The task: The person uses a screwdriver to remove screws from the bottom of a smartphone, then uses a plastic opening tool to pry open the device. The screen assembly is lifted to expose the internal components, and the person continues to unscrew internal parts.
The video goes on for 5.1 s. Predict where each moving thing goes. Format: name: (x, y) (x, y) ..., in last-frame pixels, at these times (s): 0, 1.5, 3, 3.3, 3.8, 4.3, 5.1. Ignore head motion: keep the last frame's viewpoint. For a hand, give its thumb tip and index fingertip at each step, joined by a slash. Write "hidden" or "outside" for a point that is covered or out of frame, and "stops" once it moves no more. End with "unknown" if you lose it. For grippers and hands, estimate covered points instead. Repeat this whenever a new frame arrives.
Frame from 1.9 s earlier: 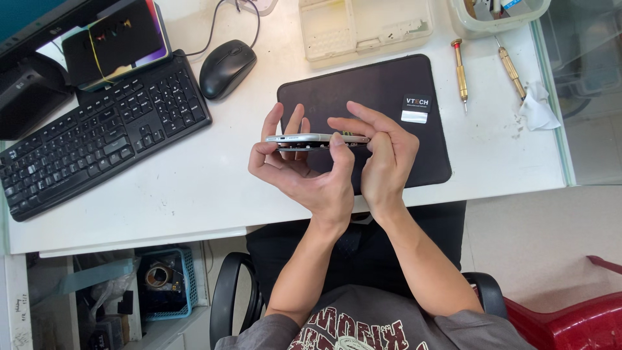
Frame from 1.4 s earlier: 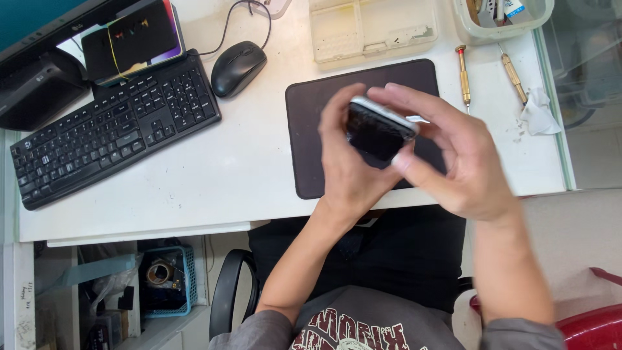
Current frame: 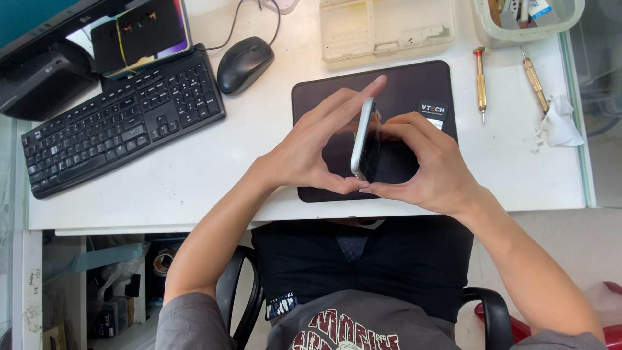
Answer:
left hand: (367, 186)/(377, 84) (361, 184)/(376, 84) (361, 180)/(375, 99) (354, 177)/(375, 96) (350, 171)/(377, 89) (358, 175)/(379, 96) (357, 176)/(375, 94)
right hand: (366, 189)/(378, 129) (371, 190)/(383, 123) (365, 186)/(381, 114) stops

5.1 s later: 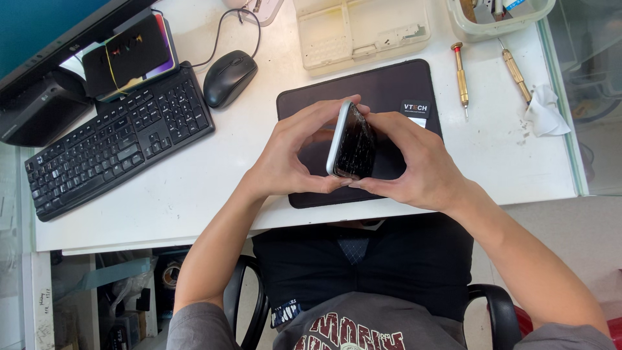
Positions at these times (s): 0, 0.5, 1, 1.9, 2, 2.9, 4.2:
left hand: (346, 180)/(357, 98) (345, 179)/(359, 99) (350, 189)/(357, 101) (350, 190)/(355, 107) (351, 190)/(356, 107) (348, 186)/(359, 104) (348, 193)/(357, 113)
right hand: (357, 186)/(364, 119) (360, 189)/(366, 118) (357, 194)/(365, 121) (370, 194)/(363, 121) (372, 195)/(364, 120) (385, 191)/(367, 122) (382, 195)/(360, 126)

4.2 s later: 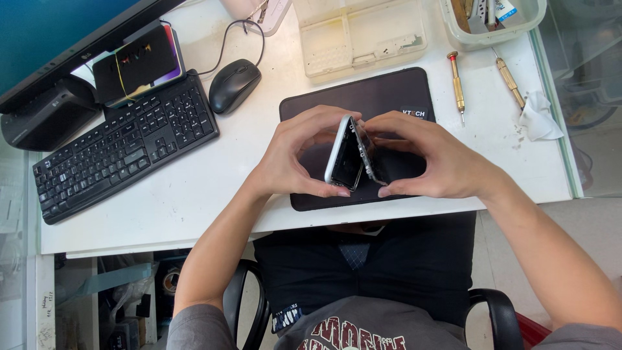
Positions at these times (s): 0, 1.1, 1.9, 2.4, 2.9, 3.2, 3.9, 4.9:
white smartphone with cracked screen: (354, 154) (356, 142) (352, 139) (356, 140) (353, 147) (353, 151) (359, 157) (343, 115)
left hand: (347, 194)/(356, 117) (312, 138)/(341, 111) (298, 129)/(332, 118) (298, 131)/(334, 119) (294, 145)/(331, 124) (293, 153)/(333, 126) (294, 161)/(333, 129) (283, 94)/(322, 92)
right hand: (381, 196)/(359, 129) (395, 164)/(376, 145) (392, 171)/(382, 144) (393, 182)/(387, 147) (391, 209)/(380, 159) (391, 224)/(384, 162) (399, 238)/(391, 182) (375, 76)/(359, 102)

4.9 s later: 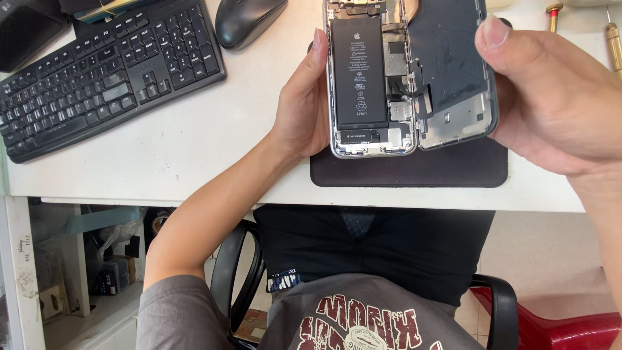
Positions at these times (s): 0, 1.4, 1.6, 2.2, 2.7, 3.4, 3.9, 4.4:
white smartphone with cracked screen: (403, 78) (398, 68) (399, 67) (407, 92) (418, 119) (425, 130) (423, 132) (426, 103)
left hand: (320, 34)/(373, 38) (308, 26)/(364, 25) (306, 30)/(362, 18) (316, 50)/(357, 20) (339, 112)/(376, 39) (336, 121)/(380, 50) (334, 125)/(382, 60) (348, 83)/(386, 63)
right hand: (487, 27)/(427, 62) outside/(415, 29) outside/(419, 23) (475, 45)/(424, 58) (451, 207)/(446, 121) (451, 228)/(465, 127) (447, 243)/(452, 143) (445, 202)/(446, 144)

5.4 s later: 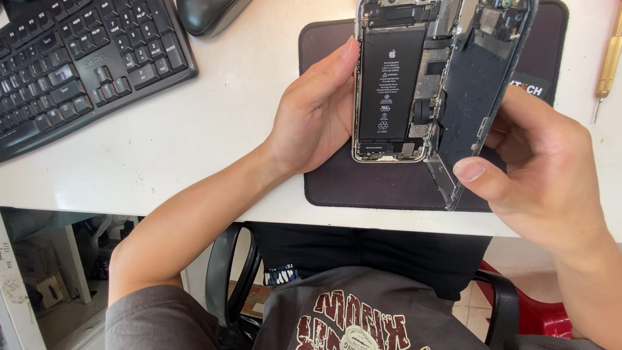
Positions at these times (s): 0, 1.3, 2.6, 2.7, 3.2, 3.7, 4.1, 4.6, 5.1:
white smartphone with cracked screen: (428, 86) (407, 119) (428, 124) (431, 122) (430, 124) (437, 126) (430, 127) (440, 127) (438, 128)
black VTECH opening tool: (530, 88) (530, 88) (530, 88) (530, 88) (530, 88) (530, 88) (516, 80) (594, 91) hidden
gold screwdriver with red neck: (610, 60) (610, 60) (610, 60) (610, 60) (610, 60) (610, 60) (610, 60) (610, 60) outside
left hand: (345, 47)/(399, 55) (375, 164)/(379, 70) (369, 176)/(391, 44) (371, 175)/(383, 34) (369, 180)/(396, 61) (386, 175)/(427, 118) (385, 171)/(418, 106) (390, 169)/(420, 100) (391, 176)/(417, 94)
right hand: (454, 165)/(453, 102) (434, 161)/(440, 75) (471, 94)/(454, 66) (470, 85)/(458, 70) (460, 81)/(450, 70) (519, 91)/(498, 56) (532, 73)/(524, 42) (587, 98)/outside (606, 17)/outside

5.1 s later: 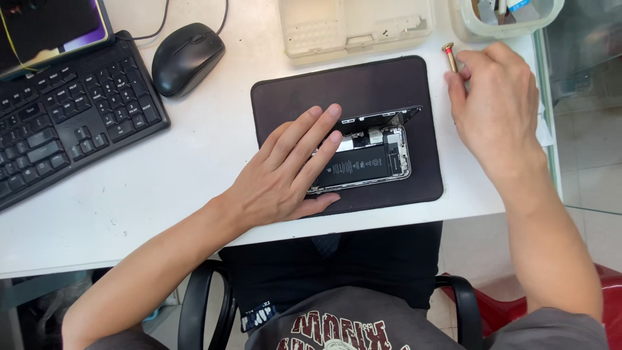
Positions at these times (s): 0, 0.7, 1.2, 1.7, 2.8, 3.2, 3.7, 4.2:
white smartphone with cracked screen: (360, 154) (355, 153) (357, 152) (358, 151) (351, 156) (349, 156) stops
gold screwdriver with red neck: (452, 61) (468, 65) hidden hidden hidden hidden hidden hidden
left hand: (335, 197)/(338, 130) (330, 195)/(334, 130) (333, 192)/(333, 127) (333, 193)/(336, 126) (331, 207)/(316, 134) (335, 203)/(317, 133) (334, 206)/(319, 132) (335, 205)/(327, 128)

